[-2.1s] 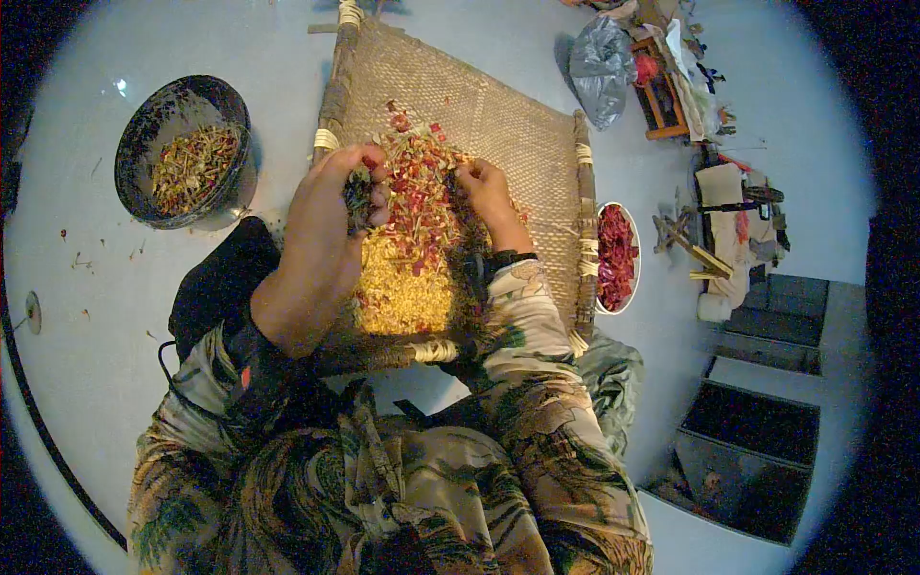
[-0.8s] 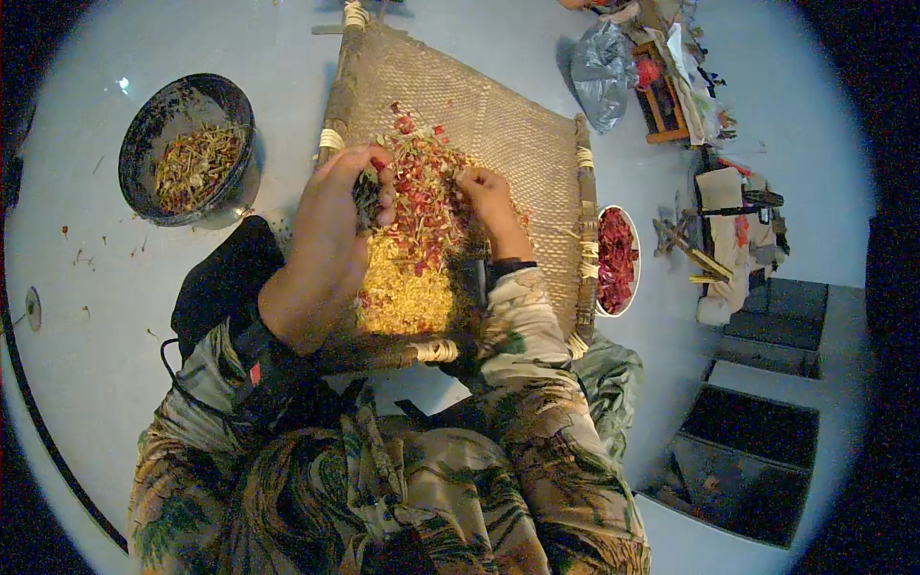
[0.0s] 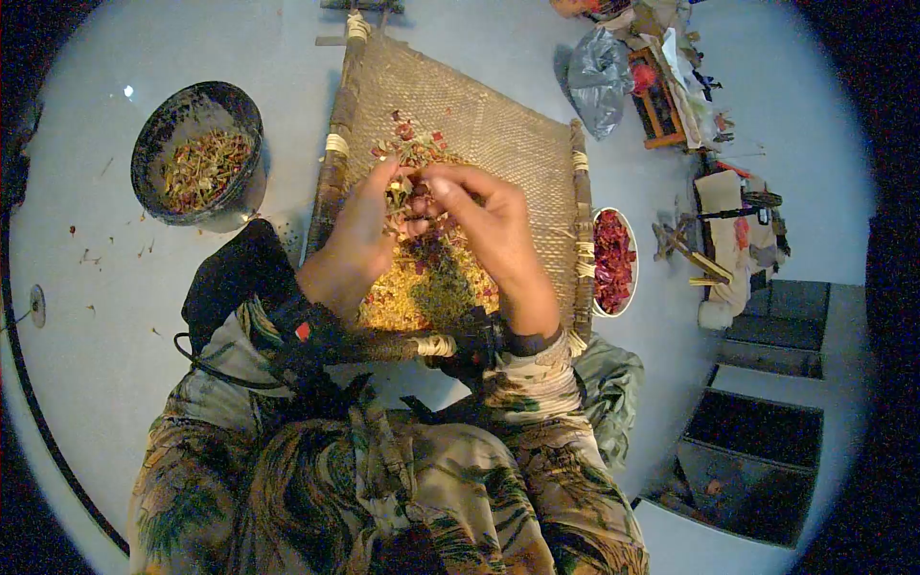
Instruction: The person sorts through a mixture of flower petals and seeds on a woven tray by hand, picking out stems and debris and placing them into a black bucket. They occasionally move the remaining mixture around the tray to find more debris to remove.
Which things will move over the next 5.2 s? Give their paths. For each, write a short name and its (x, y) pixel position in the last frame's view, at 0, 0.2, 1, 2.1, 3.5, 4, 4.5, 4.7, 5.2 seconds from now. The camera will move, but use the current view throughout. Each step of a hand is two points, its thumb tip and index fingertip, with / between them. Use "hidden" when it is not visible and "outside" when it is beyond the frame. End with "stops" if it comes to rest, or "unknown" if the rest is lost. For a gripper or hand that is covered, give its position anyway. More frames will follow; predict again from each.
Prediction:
bunch of dried stems and red scraps: (401, 196) (368, 183) hidden hidden hidden hidden hidden hidden hidden
left hand: (396, 162)/(414, 175) (365, 153)/(383, 162) (240, 98)/(266, 97) (336, 123)/(353, 123) (412, 171)/(415, 176) (412, 172)/(417, 177) (439, 189)/(439, 192) (439, 194)/(436, 198) (426, 168)/(433, 188)
right hand: (441, 183)/(432, 171) (479, 178)/(468, 171) (455, 186)/(468, 187) (395, 162)/(409, 137) (464, 185)/(471, 189) (470, 189)/(477, 196) (465, 189)/(462, 210) (467, 194)/(463, 215) (465, 183)/(455, 186)

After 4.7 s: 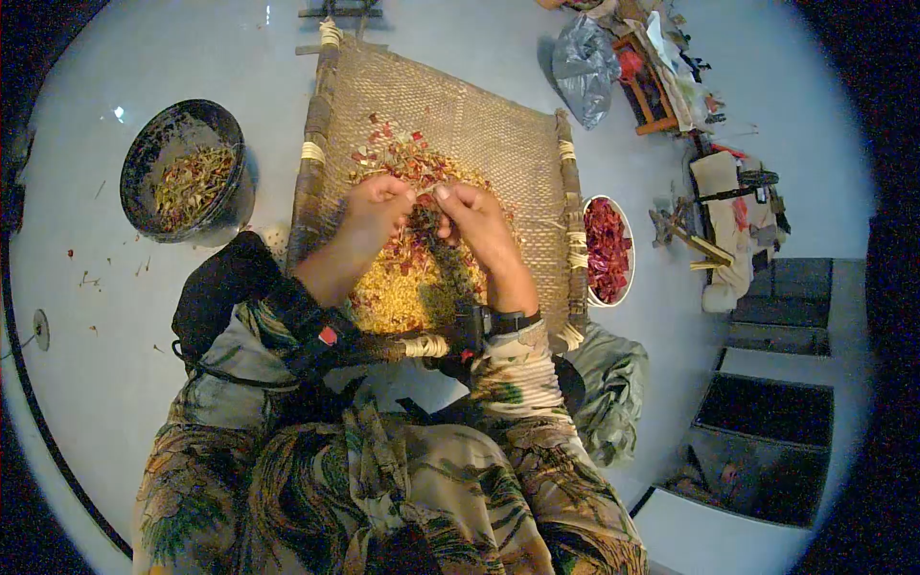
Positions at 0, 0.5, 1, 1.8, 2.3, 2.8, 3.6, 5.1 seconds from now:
small bunch of dried stems: hidden hidden hidden (320, 163) (355, 181) (345, 175) (370, 193) (343, 175)
left hand: (413, 193)/(411, 197) (398, 168)/(408, 188) (318, 128)/(326, 133) (318, 128)/(332, 135) (345, 145)/(364, 151) (343, 144)/(355, 149) (366, 153)/(382, 173) (343, 142)/(353, 152)
right hand: (440, 191)/(438, 212) (436, 180)/(428, 184) (403, 179)/(412, 178) (376, 200)/(388, 196) (402, 154)/(398, 157) (389, 207)/(398, 196) (421, 175)/(416, 178) (402, 187)/(408, 179)

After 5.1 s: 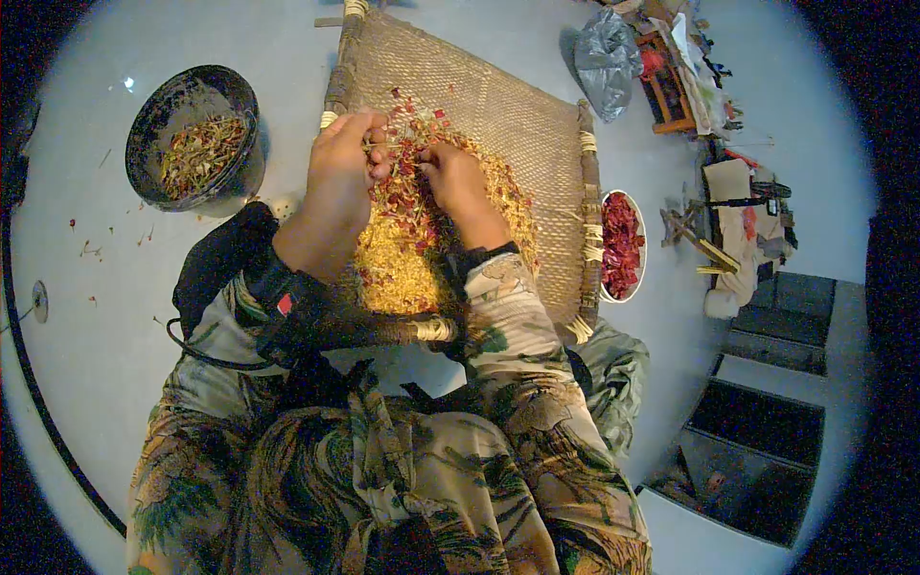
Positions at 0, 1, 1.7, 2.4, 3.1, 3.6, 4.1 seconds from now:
small bunch of dried stems: (368, 147) (371, 146) (371, 148) (386, 167) (389, 162) (370, 146) (381, 165)
left hand: (371, 111)/(381, 124) (369, 110)/(379, 122) (368, 112)/(377, 126) (385, 128)/(398, 141) (385, 127)/(401, 140) (368, 117)/(375, 125) (380, 126)/(389, 138)
right hand: (424, 165)/(431, 157) (407, 181)/(419, 176) (421, 202)/(430, 200) (450, 153)/(445, 158) (438, 138)/(432, 145) (404, 199)/(416, 194) (438, 196)/(441, 196)

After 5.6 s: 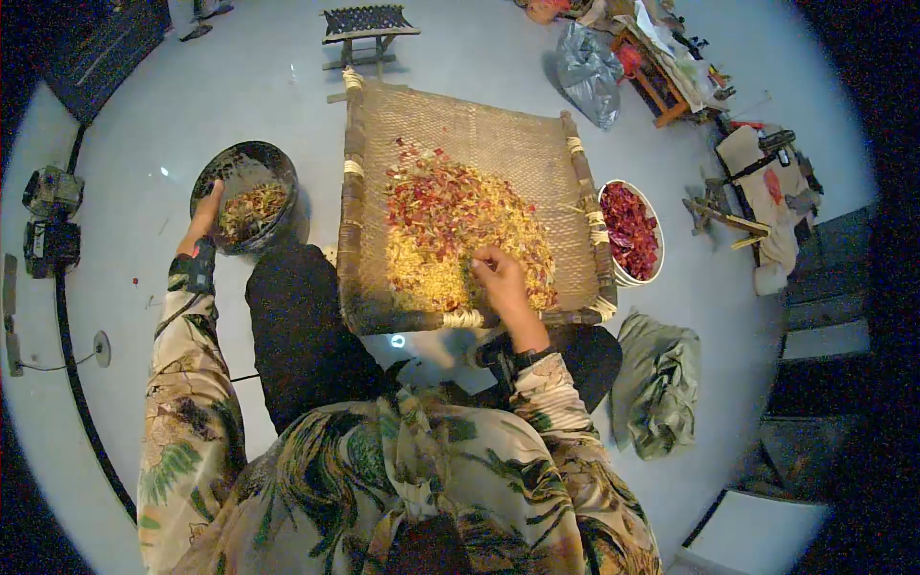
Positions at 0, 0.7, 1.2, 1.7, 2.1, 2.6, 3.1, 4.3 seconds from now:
small bunch of dried stems: hidden hidden hidden hidden (444, 182) (434, 171) (434, 175) (411, 189)
left hand: (219, 175)/(233, 189) (361, 134)/(375, 134) (368, 137)/(378, 138) (409, 161)/(413, 165) (445, 185)/(440, 182) (431, 163)/(430, 167) (433, 168)/(432, 169) (407, 165)/(415, 177)
right hand: (475, 262)/(477, 260) (408, 199)/(404, 184) (444, 182)/(439, 187) (457, 178)/(457, 181) (450, 184)/(448, 186) (467, 175)/(448, 175) (458, 174)/(449, 175) (469, 157)/(448, 163)

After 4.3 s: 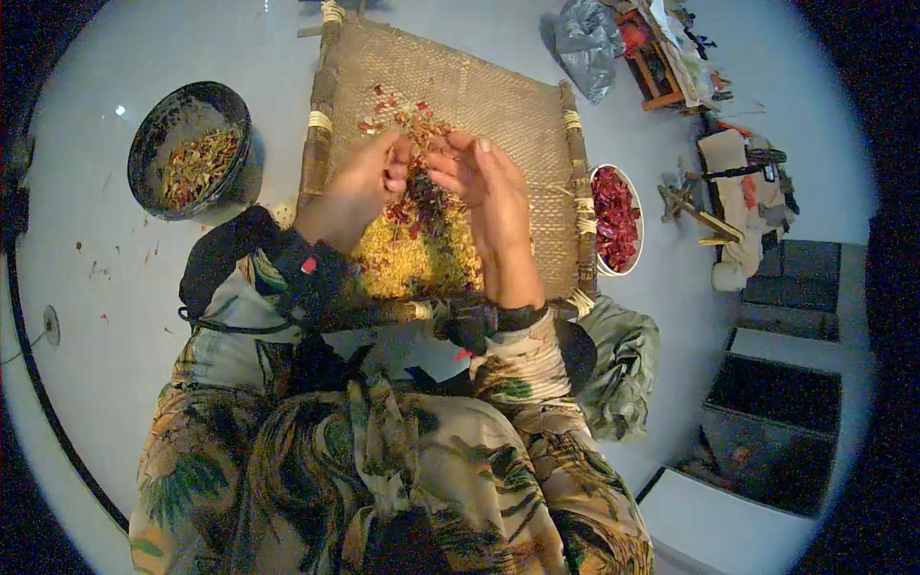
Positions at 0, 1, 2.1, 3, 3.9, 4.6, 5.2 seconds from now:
small bunch of dried stems: (394, 158) (371, 141) (377, 143) (385, 156) (400, 159) hidden hidden
left hand: (392, 128)/(401, 144) (374, 111)/(381, 117) (377, 109)/(385, 124) (384, 114)/(400, 133) (398, 114)/(411, 136) (185, 118)/(175, 120) (338, 88)/(352, 89)
right hand: (485, 138)/(453, 138) (413, 226)/(418, 220) (449, 152)/(456, 149) (426, 130)/(425, 137) (427, 134)/(422, 145) (436, 151)/(439, 152) (402, 143)/(407, 143)

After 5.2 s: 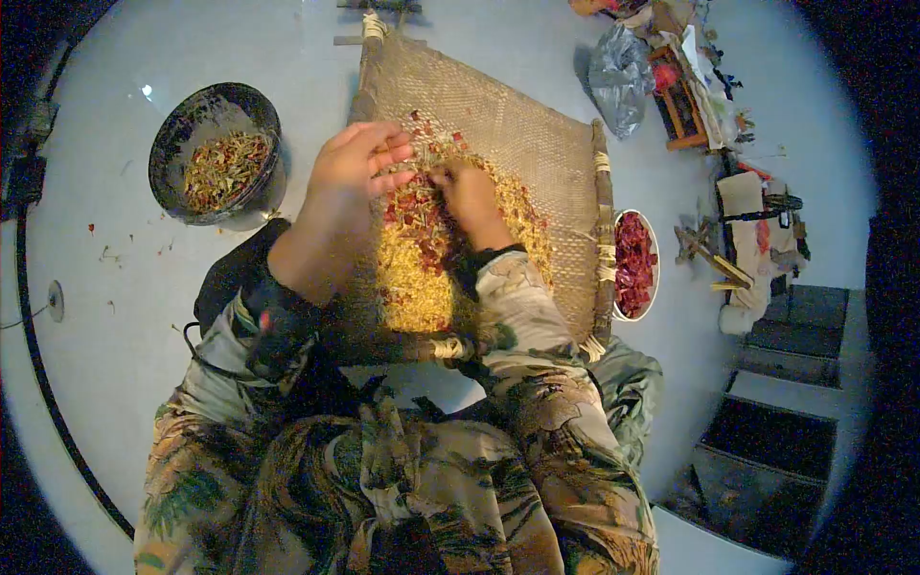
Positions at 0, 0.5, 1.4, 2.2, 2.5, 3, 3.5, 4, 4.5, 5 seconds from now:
small bunch of dried stems: hidden hidden (401, 171) (418, 186) (420, 189) (435, 207) (429, 195) (419, 183) (426, 191) (400, 170)
left hand: (385, 124)/(397, 126) (422, 163)/(430, 174) (396, 139)/(411, 154) (415, 153)/(427, 170) (418, 156)/(431, 174) (436, 173)/(450, 197) (428, 159)/(440, 183) (422, 157)/(429, 172) (424, 156)/(436, 177) (398, 138)/(407, 148)
right hand: (437, 178)/(442, 178) (473, 184)/(469, 196) (437, 166)/(453, 151) (487, 220)/(478, 215) (486, 228)/(481, 214) (491, 225)/(484, 216) (484, 204)/(487, 197) (475, 213)/(476, 218) (465, 192)/(475, 194) (451, 194)/(461, 196)

